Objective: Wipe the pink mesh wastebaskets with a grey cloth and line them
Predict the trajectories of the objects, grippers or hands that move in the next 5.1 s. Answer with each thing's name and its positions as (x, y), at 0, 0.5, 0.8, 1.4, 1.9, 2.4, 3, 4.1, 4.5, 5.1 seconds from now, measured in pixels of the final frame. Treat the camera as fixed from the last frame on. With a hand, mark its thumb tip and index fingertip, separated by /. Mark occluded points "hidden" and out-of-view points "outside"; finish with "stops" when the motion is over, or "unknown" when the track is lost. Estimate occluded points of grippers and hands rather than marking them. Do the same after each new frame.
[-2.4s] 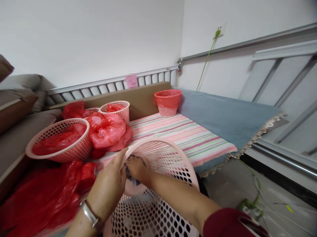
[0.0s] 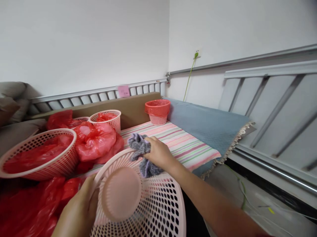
pink mesh wastebasket: (135, 199) (128, 196) (124, 197) (124, 186) (127, 189) (124, 191) (129, 191) (130, 192) (135, 192) (132, 191)
grey cloth with purple trim: (143, 153) (121, 145) (105, 154) (149, 150) (106, 149) (141, 149) (109, 154) (134, 147) (111, 148) (146, 149)
left hand: (97, 187)/(109, 178) (86, 183)/(93, 176) (108, 160)/(115, 155) (103, 158)/(107, 154) (107, 161)/(113, 158) (104, 166)/(110, 162) (107, 169)/(115, 162) (105, 164)/(110, 156) (110, 165)/(117, 157) (105, 173)/(109, 158)
right hand: (143, 153)/(142, 144) (127, 146)/(123, 138) (116, 156)/(110, 149) (149, 148)/(149, 139) (113, 157)/(104, 148) (143, 149)/(142, 138) (115, 161)/(107, 152) (138, 142)/(133, 133) (118, 155)/(111, 148) (149, 149)/(147, 136)

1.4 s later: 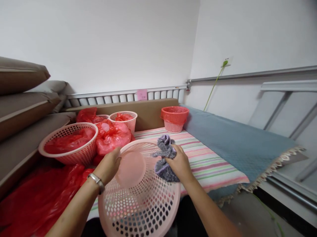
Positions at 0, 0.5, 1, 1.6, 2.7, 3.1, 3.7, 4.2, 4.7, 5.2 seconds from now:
pink mesh wastebasket: (139, 188) (142, 192) (139, 193) (144, 195) (147, 196) (150, 196) (148, 195) (150, 194) (145, 195) (151, 192)
grey cloth with purple trim: (165, 157) (127, 148) (157, 155) (129, 153) (152, 151) (132, 148) (164, 155) (123, 153) (157, 152) (124, 154)
left hand: (122, 156)/(126, 153) (125, 160)/(131, 157) (123, 164)/(128, 161) (125, 167)/(132, 162) (125, 162)/(129, 156) (128, 165)/(135, 158) (124, 171)/(128, 157) (125, 170)/(133, 160) (121, 172)/(127, 161) (124, 172)/(132, 163)
right hand: (166, 155)/(167, 146) (133, 157)/(126, 147) (159, 155)/(160, 143) (134, 162)/(128, 152) (157, 147)/(152, 138) (138, 156)/(132, 148) (166, 156)/(165, 143) (131, 164)/(122, 151) (160, 153)/(158, 140) (133, 164)/(126, 152)

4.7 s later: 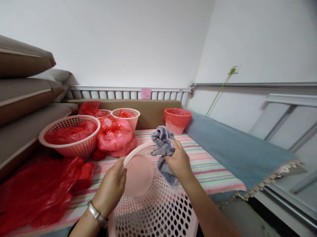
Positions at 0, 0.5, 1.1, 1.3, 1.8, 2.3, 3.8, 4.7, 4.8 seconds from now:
pink mesh wastebasket: (151, 194) (157, 192) (153, 193) (153, 193) (141, 188) (148, 187) (152, 185) stops
grey cloth with purple trim: (164, 151) (133, 150) (169, 157) (168, 155) (126, 149) (170, 160) (134, 146) (130, 151) (135, 149)
left hand: (128, 168)/(133, 158) (130, 169)/(138, 160) (126, 176)/(128, 163) (126, 177)/(129, 160) (128, 158)/(133, 154) (130, 163)/(134, 149) (132, 162)/(140, 158) (132, 166)/(140, 161) (133, 166)/(140, 156)
right hand: (167, 153)/(165, 140) (141, 162)/(135, 149) (171, 158)/(169, 145) (171, 157)/(168, 146) (132, 159)/(127, 147) (170, 154)/(171, 144) (140, 158)/(135, 147) (134, 165)/(128, 152) (141, 160)/(137, 149)

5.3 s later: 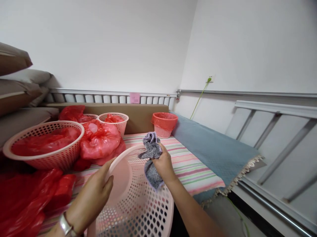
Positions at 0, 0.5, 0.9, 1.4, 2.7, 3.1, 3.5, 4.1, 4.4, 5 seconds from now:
pink mesh wastebasket: (131, 194) (135, 189) (135, 192) (136, 190) (134, 195) (133, 194) (134, 187) (133, 188) (133, 189) hidden
grey cloth with purple trim: (152, 158) (132, 142) (140, 146) (153, 152) (119, 153) (157, 163) (149, 147) (115, 150) (145, 145) (118, 152)
left hand: (114, 174)/(119, 156) (120, 160)/(129, 150) (118, 163)/(127, 149) (120, 167)/(127, 153) (117, 172)/(122, 165) (112, 177)/(113, 160) (112, 163)/(118, 153) unknown
right hand: (155, 156)/(152, 145) (136, 151)/(132, 143) (143, 151)/(142, 140) (153, 151)/(152, 142) (124, 163)/(120, 151) (156, 158)/(159, 148) (151, 148)/(149, 138) (121, 161)/(114, 149) (147, 149)/(145, 140) (126, 160)/(118, 151)

